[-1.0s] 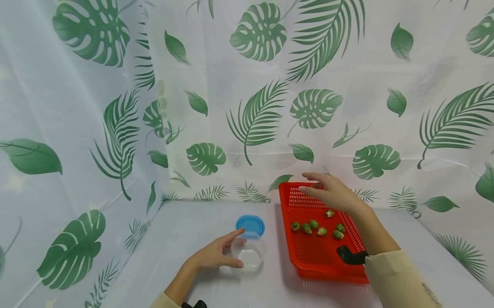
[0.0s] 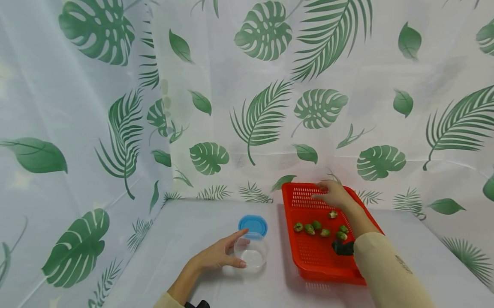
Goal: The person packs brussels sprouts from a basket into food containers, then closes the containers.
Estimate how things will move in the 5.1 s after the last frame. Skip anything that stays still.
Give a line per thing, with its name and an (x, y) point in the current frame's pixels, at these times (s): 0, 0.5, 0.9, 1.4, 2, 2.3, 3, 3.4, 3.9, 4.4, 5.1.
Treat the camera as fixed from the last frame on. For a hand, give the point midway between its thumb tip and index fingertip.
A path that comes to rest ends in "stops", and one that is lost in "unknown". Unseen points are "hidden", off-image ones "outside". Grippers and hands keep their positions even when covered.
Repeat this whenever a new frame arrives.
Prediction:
pale green brussels sprout: (333, 215) (333, 215) (333, 215) (332, 217) (331, 221) (330, 222) (332, 219) (322, 204) (303, 187) (290, 182) (280, 198)
right hand: (321, 191) (330, 197) (332, 202) (334, 208) (336, 218) (336, 219) (337, 215) (329, 200) (310, 183) (298, 179) (288, 195)

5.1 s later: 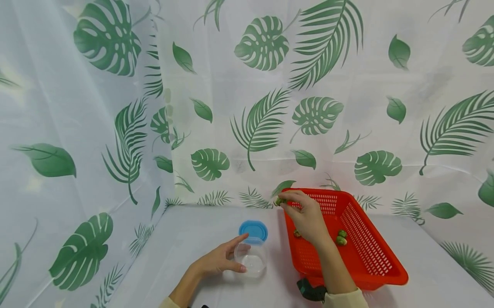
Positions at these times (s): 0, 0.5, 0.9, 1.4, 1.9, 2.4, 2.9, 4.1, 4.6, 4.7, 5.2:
pale green brussels sprout: (279, 201) (274, 207) (271, 210) (265, 215) (257, 223) (252, 230) (250, 235) (245, 247) (244, 251) stops
right hand: (287, 199) (282, 205) (278, 209) (272, 215) (263, 222) (258, 230) (256, 236) (251, 246) (251, 249) stops

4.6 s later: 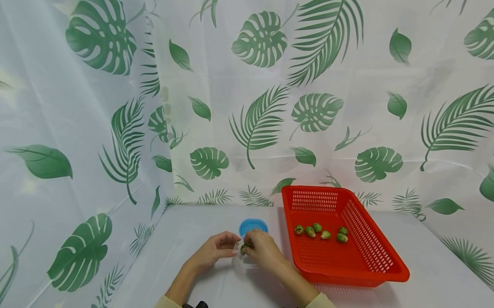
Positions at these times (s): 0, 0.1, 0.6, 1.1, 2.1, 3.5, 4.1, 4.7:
pale green brussels sprout: (245, 249) (244, 249) (245, 250) (244, 251) (244, 250) (259, 255) stops
right hand: (251, 247) (251, 247) (251, 249) (250, 249) (251, 247) (262, 227) (268, 213) (273, 200)

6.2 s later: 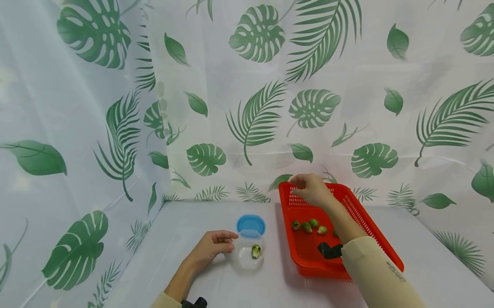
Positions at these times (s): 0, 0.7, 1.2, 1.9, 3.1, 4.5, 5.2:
right hand: (299, 187) (300, 200) (300, 205) (301, 211) (302, 221) (306, 231) (303, 225)

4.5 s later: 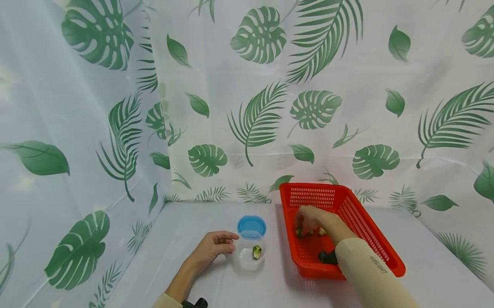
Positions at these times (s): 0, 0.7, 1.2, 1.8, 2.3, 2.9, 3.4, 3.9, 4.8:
green brussels sprout: (299, 232) (297, 226) (300, 206) (281, 191) (264, 200) (260, 211) (259, 217) (255, 223) (250, 231)
right hand: (307, 232) (304, 227) (303, 208) (285, 193) (270, 200) (266, 210) (264, 217) (260, 224) (255, 233)

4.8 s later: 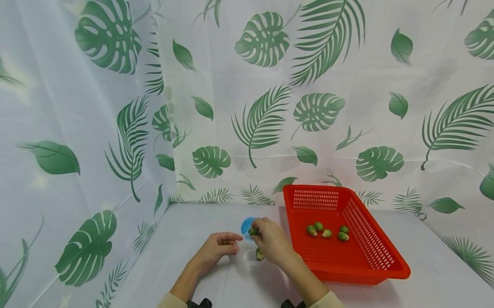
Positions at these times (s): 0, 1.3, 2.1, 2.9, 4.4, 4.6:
green brussels sprout: (254, 232) (251, 242) (251, 243) (250, 249) stops
right hand: (259, 234) (256, 243) (256, 245) (256, 242) (258, 232) (259, 228)

